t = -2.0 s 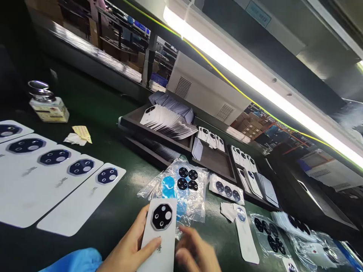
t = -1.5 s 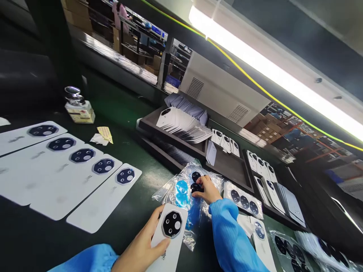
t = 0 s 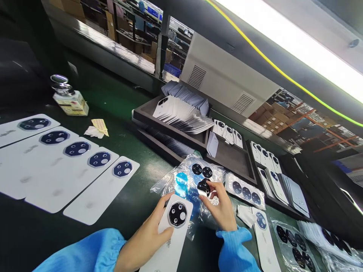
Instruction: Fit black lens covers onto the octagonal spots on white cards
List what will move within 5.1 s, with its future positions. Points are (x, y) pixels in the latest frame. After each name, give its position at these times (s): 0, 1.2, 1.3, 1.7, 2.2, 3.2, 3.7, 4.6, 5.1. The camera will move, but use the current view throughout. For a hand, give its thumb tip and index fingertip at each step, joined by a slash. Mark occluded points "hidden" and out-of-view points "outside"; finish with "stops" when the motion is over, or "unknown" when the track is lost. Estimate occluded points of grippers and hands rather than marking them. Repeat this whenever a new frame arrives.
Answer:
white phone back card: (169, 238) (176, 231) (176, 231) (176, 230) (177, 229) (177, 233) (176, 233) (170, 236) (167, 236)
black lens cover: (204, 188) (206, 190) (205, 190) (205, 191) (204, 202) (186, 210) (186, 210) (182, 212) (182, 212)
left hand: (173, 227)/(174, 192) (182, 218)/(181, 192) (181, 219)/(181, 192) (181, 220)/(180, 191) (179, 219)/(180, 190) (180, 218)/(182, 192) (180, 219)/(182, 193) (178, 204)/(181, 194) (180, 205)/(182, 198)
right hand: (203, 192)/(205, 182) (204, 194)/(207, 185) (204, 194)/(206, 185) (204, 194)/(206, 185) (203, 208)/(204, 195) (186, 218)/(188, 201) (186, 218)/(187, 202) (176, 215)/(185, 206) (175, 217)/(185, 207)

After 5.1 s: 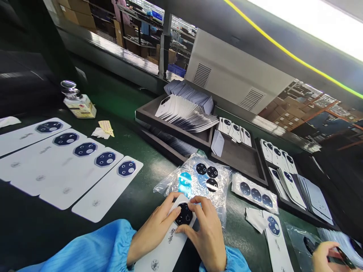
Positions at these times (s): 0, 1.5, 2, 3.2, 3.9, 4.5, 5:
white phone back card: (169, 239) (167, 239) (162, 237) (177, 244) (172, 250) stops
black lens cover: (184, 214) (181, 212) (176, 211) (184, 217) (179, 222) stops
left hand: (182, 206)/(185, 199) (180, 223)/(182, 190) (183, 216)/(181, 200) (188, 216)/(182, 208) (186, 218)/(178, 212) (181, 198)/(172, 210) (181, 199)/(174, 210)
right hand: (177, 219)/(187, 209) (191, 211)/(190, 215) (190, 212)/(184, 219) (194, 210)/(192, 213) (189, 212)/(188, 217) stops

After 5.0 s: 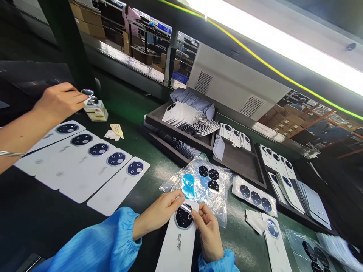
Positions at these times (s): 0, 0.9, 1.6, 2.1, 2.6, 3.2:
white phone back card: (179, 241) (204, 218) (207, 209) (239, 151) hidden hidden
black lens cover: (184, 216) (208, 200) (207, 189) (242, 141) hidden hidden
left hand: (187, 196)/(179, 206) (213, 189)/(205, 193) (211, 178)/(203, 184) (203, 222)/(207, 214) (118, 211)/(129, 204) (62, 172)/(79, 156)
right hand: (193, 208)/(191, 213) (216, 195)/(211, 197) (213, 200)/(208, 203) (240, 152)/(238, 153) (216, 136)/(219, 138) (79, 226)/(91, 188)

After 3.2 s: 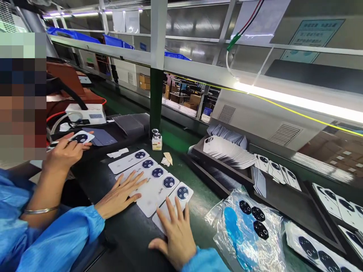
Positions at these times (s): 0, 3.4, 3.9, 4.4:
white phone back card: (172, 209) hidden hidden outside
white phone back card: (158, 195) hidden hidden outside
white phone back card: (145, 185) outside outside outside
white phone back card: (134, 173) outside outside outside
white phone back card: (128, 161) hidden hidden (188, 271)

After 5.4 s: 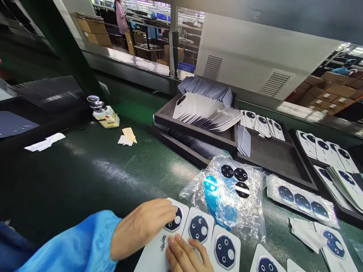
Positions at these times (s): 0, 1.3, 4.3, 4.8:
left hand: (172, 213)/(177, 218) (177, 209)/(179, 219) (203, 211)/(204, 221) (196, 244)/(201, 257)
right hand: (177, 260)/(166, 252) (178, 262)/(167, 249) (205, 269)/(191, 257) outside/(189, 259)

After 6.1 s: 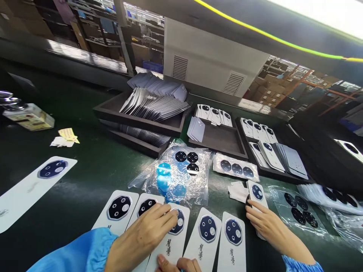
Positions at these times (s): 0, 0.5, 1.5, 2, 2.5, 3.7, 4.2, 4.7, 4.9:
small blue protective film: (176, 221) (176, 221) (173, 252) hidden hidden hidden hidden hidden hidden
left hand: (164, 219)/(180, 221) (175, 204)/(181, 214) (154, 253)/(162, 265) (198, 259)/(205, 266) (198, 230)/(212, 238) (209, 214)/(219, 225) (209, 216)/(218, 221) (211, 212)/(219, 225) (215, 219)/(217, 232)
right hand: (264, 223)/(243, 226) (181, 260)/(181, 247) unknown

